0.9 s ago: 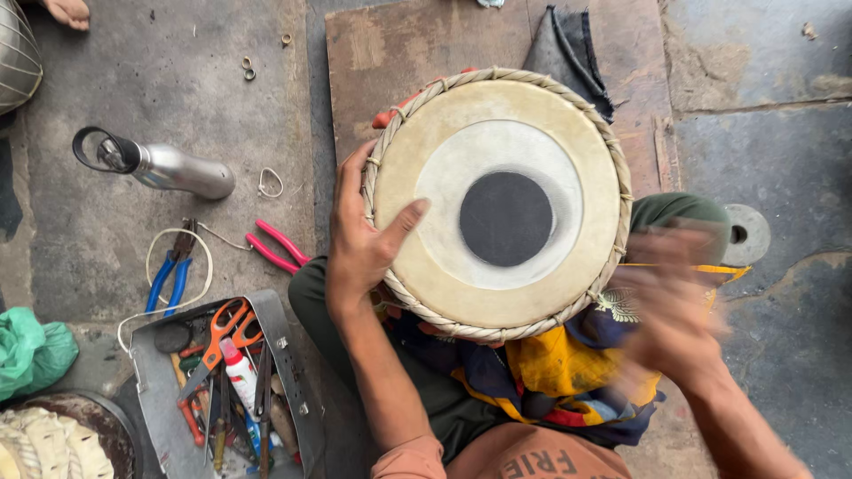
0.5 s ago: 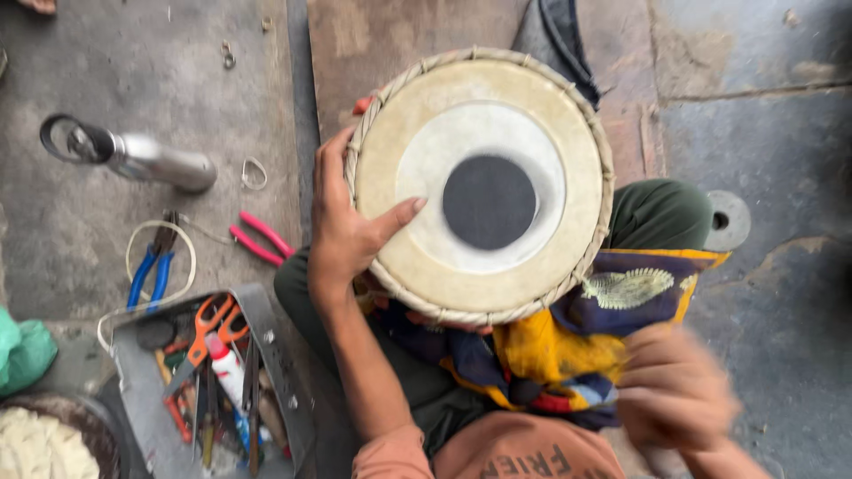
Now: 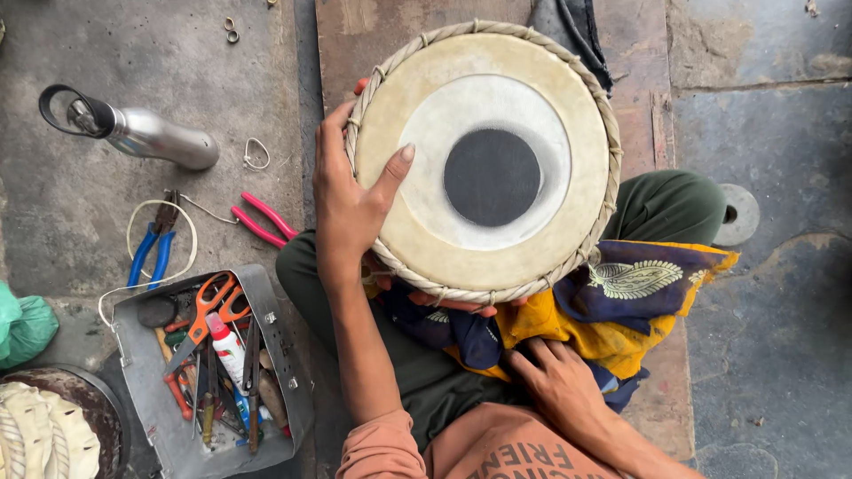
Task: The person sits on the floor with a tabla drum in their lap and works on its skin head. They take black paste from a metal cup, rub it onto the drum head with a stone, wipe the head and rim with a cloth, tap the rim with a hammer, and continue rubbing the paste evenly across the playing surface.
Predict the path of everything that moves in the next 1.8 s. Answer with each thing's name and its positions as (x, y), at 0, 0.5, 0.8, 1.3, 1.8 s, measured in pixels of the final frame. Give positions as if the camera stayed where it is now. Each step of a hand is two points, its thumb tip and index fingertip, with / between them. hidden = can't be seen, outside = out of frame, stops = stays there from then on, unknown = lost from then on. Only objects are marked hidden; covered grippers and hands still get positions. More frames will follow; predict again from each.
smooth black rubbing stone: hidden (578, 366) (583, 333) (510, 310) (560, 323)
left hand: (405, 146)/(349, 99) (365, 173)/(332, 145) (529, 345)/(512, 304) (515, 345)/(495, 274) (525, 345)/(527, 286)
right hand: (527, 385)/(517, 358) (600, 370)/(558, 345) (654, 330)/(589, 284) (648, 319)/(602, 224) (609, 287)/(562, 264)

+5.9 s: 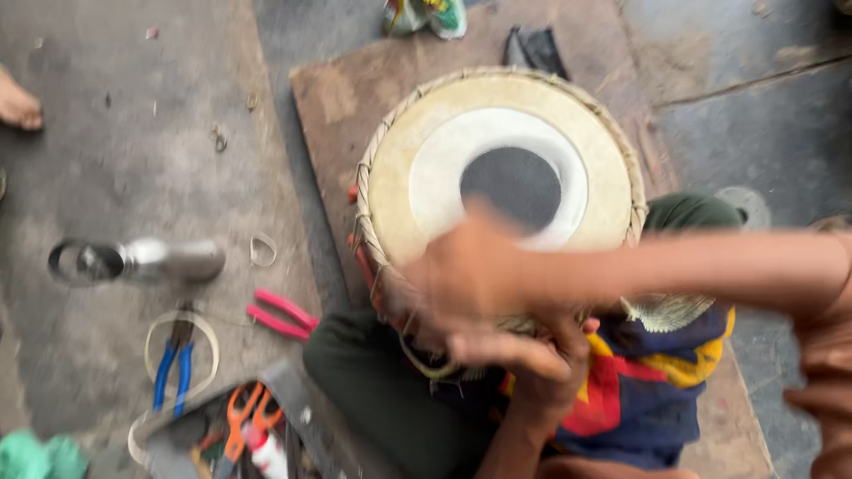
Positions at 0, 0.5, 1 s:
tabla drum with cream skin head: (499, 202) (508, 210) (519, 215)
left hand: (527, 329)/(439, 364) (520, 331)/(437, 344) (505, 337)/(453, 324)

